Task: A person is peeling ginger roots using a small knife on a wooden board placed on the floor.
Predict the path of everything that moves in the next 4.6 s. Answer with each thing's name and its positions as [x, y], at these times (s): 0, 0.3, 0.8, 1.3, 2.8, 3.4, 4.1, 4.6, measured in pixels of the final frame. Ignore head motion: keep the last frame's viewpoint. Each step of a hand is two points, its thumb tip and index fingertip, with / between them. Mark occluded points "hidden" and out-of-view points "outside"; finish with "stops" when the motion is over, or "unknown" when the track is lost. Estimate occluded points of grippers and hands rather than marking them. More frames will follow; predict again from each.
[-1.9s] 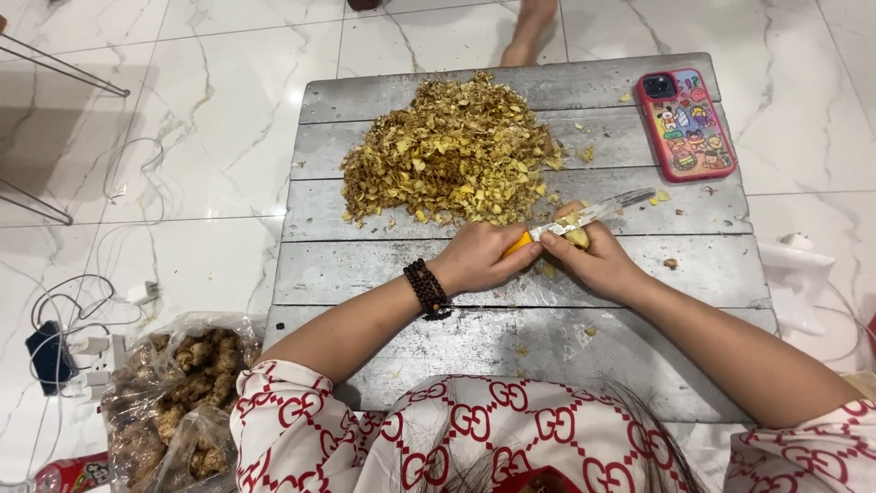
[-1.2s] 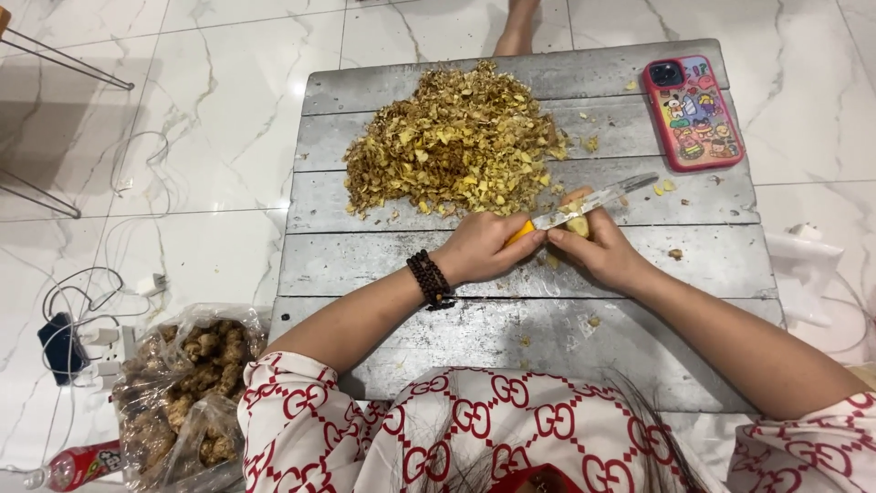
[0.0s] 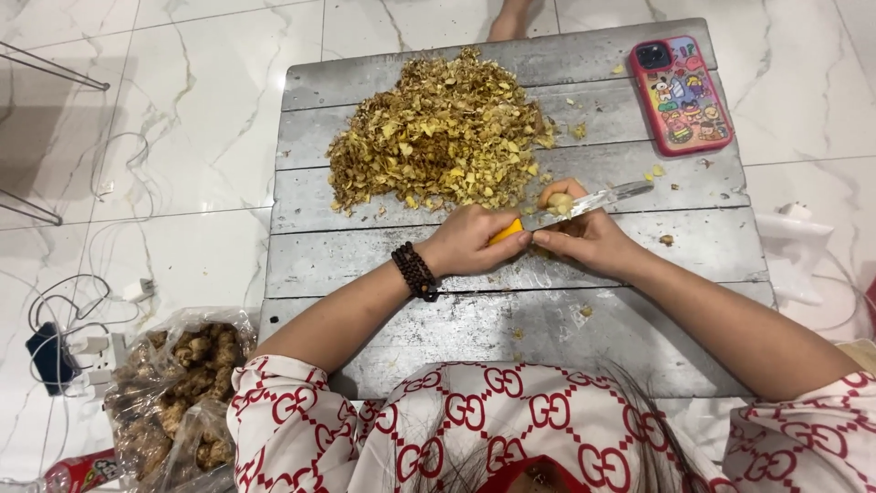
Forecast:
knife with yellow-orange handle: [569, 210] [573, 212] [574, 188] [569, 177] [572, 186] [577, 205] [575, 213] [574, 226]
small piece of ginger: [561, 205] [565, 205] [565, 192] [568, 189] [565, 193] [569, 208] stops
left hand: [526, 233]/[513, 243] [528, 238]/[517, 240] [531, 222]/[516, 237] [536, 217]/[518, 227] [528, 226]/[523, 214] [524, 228]/[509, 222] [524, 234]/[509, 235] [521, 237]/[505, 239]
right hand: [534, 235]/[542, 201] [535, 226]/[542, 202] [536, 199]/[549, 221] [553, 201]/[544, 214] [556, 217]/[564, 224] [530, 236]/[550, 223] [531, 237]/[553, 231] [532, 245]/[552, 224]

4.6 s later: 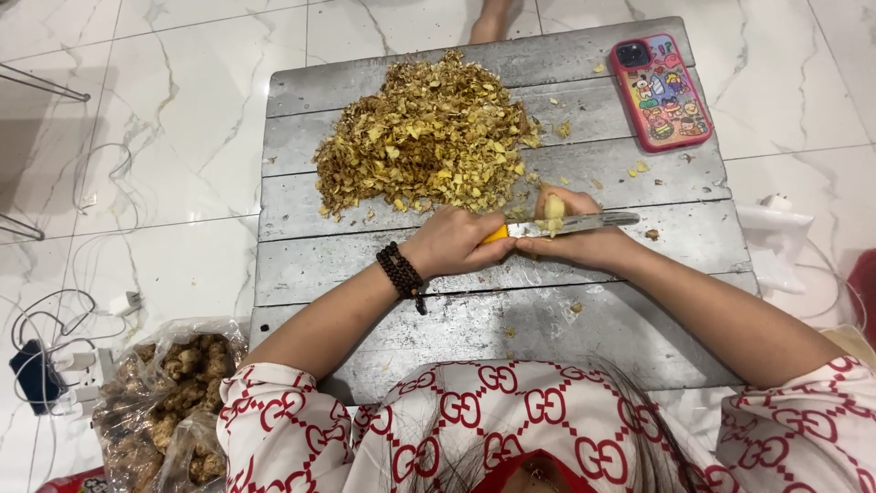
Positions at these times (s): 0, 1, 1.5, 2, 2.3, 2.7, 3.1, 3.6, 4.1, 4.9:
knife with yellow-orange handle: [558, 226] [558, 228] [551, 212] [548, 199] [542, 229] [546, 216] [540, 228] [540, 228] [541, 222] [522, 159]
left hand: [508, 239]/[492, 241] [508, 240]/[492, 242] [506, 231]/[491, 234] [503, 223]/[484, 229] [497, 239]/[476, 239] [497, 230]/[475, 232] [494, 239]/[470, 241] [495, 238]/[470, 240] [498, 235]/[470, 242] [492, 200]/[482, 202]
right hand: [518, 246]/[537, 225] [516, 247]/[536, 227] [511, 233]/[529, 235] [511, 235]/[545, 250] [512, 249]/[516, 210] [512, 239]/[528, 230] stops

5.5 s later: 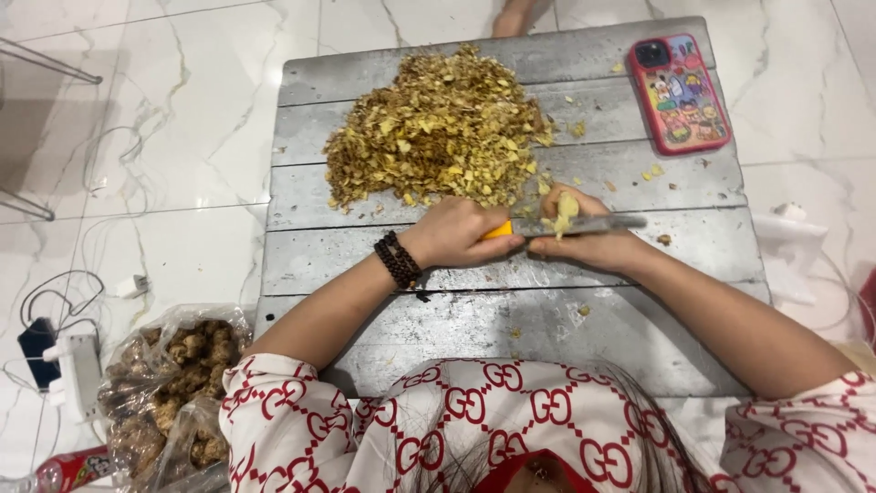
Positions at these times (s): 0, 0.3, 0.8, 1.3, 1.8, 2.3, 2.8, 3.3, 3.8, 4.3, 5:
knife with yellow-orange handle: [561, 225] [561, 197] [557, 201] [559, 217] [561, 212] [565, 208] [565, 201] [564, 206] [560, 208] [560, 205] [562, 212]
small piece of ginger: [567, 210] [566, 208] [571, 200] [568, 201] [568, 200] [572, 200] [571, 192] [571, 195] stops
left hand: [516, 237]/[491, 242] [516, 229]/[498, 224] [513, 225]/[496, 233] stops
right hand: [530, 249]/[549, 225] [538, 227]/[551, 233] [541, 221]/[545, 213] [538, 236]/[556, 219] [537, 232]/[551, 219] [547, 229]/[547, 210] [525, 234]/[540, 211] stops

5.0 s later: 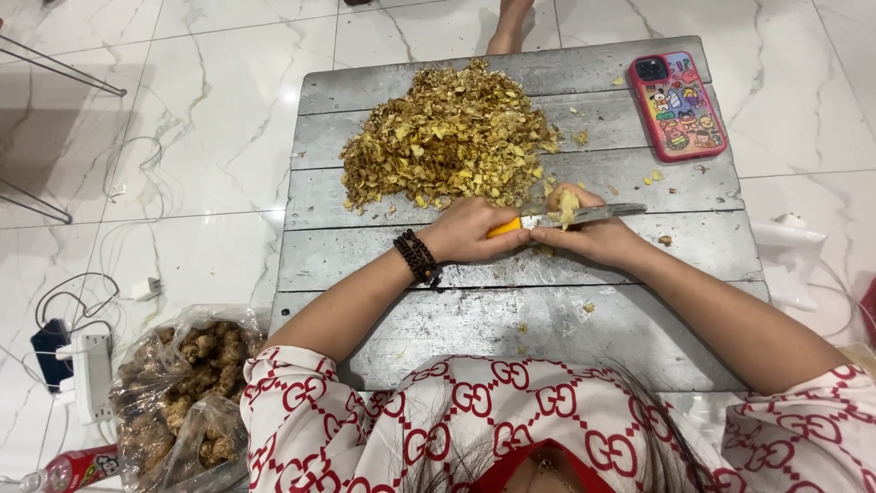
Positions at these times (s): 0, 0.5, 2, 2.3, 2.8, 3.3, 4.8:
right hand: [534, 238]/[551, 221] [536, 240]/[554, 219] [545, 242]/[546, 222] [543, 245]/[547, 221] [537, 229]/[563, 241] [535, 239]/[553, 220] [533, 238]/[550, 216]

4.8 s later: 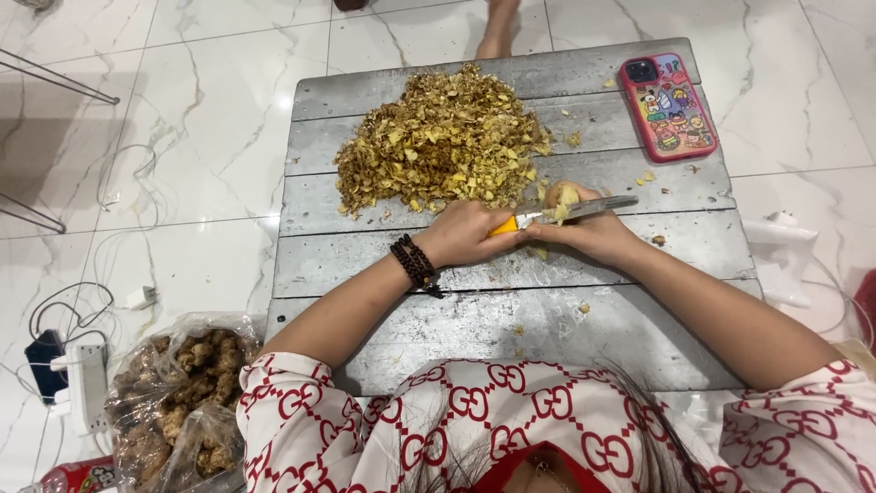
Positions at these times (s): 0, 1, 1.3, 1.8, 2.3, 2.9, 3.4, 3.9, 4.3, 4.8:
knife with yellow-orange handle: [561, 212] [562, 207] [560, 193] [560, 209] [560, 212] [561, 188] [554, 200] [553, 202] [546, 188] [540, 173]
left hand: [520, 234]/[501, 239] [521, 229]/[505, 235] [523, 221]/[508, 229] [521, 230]/[507, 234] [517, 231]/[502, 236] [521, 219]/[508, 228] [515, 224]/[500, 239] [515, 226]/[496, 238] [515, 217]/[500, 233] [516, 210]/[494, 227]
right hand: [529, 240]/[546, 218] [525, 232]/[545, 218] [526, 219]/[542, 224] [517, 236]/[540, 228] [525, 238]/[543, 227] [529, 213]/[554, 236] [535, 223]/[537, 205] [535, 226]/[526, 191] [534, 222]/[545, 224] [537, 223]/[526, 198]

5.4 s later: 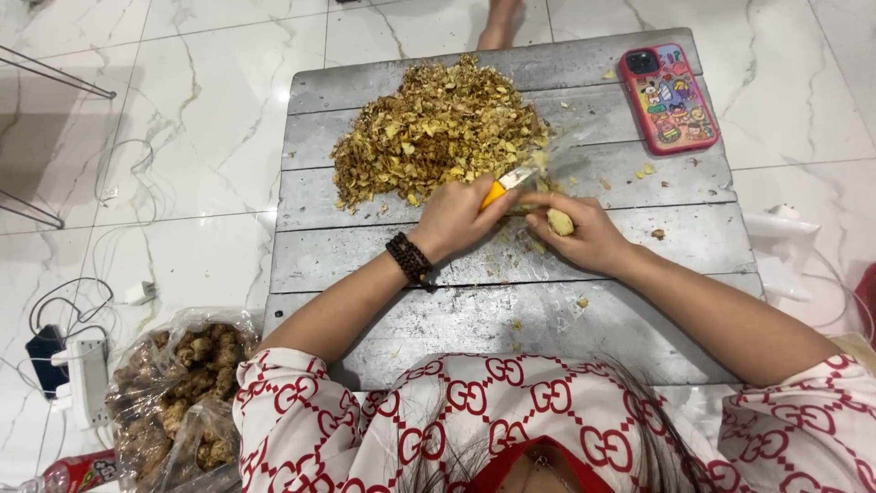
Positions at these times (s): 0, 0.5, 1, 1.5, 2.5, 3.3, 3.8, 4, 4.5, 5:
knife with yellow-orange handle: [527, 170] [550, 149] [566, 166] [536, 143] [554, 174] [524, 138] [566, 195] [568, 205] [566, 216] [572, 221]
small piece of ginger: [560, 220] [545, 216] [550, 207] [555, 197] [602, 159] [575, 167] [563, 184] [562, 192] [555, 202] [556, 206]
left hand: [507, 194]/[492, 206] [506, 198]/[510, 178] [551, 228]/[541, 203] [497, 195]/[503, 167] [510, 211]/[514, 208] [490, 185]/[492, 162] [514, 214]/[510, 204] [521, 222]/[506, 220] [520, 236]/[503, 230] [524, 243]/[509, 237]
right hand: [528, 221]/[520, 203] [531, 222]/[530, 207] [510, 267]/[502, 260] [532, 216]/[550, 219] [587, 166]/[585, 172] [559, 182]/[575, 180] [557, 203]/[552, 190] [553, 208]/[546, 205] [544, 222]/[544, 222] [534, 238]/[539, 229]

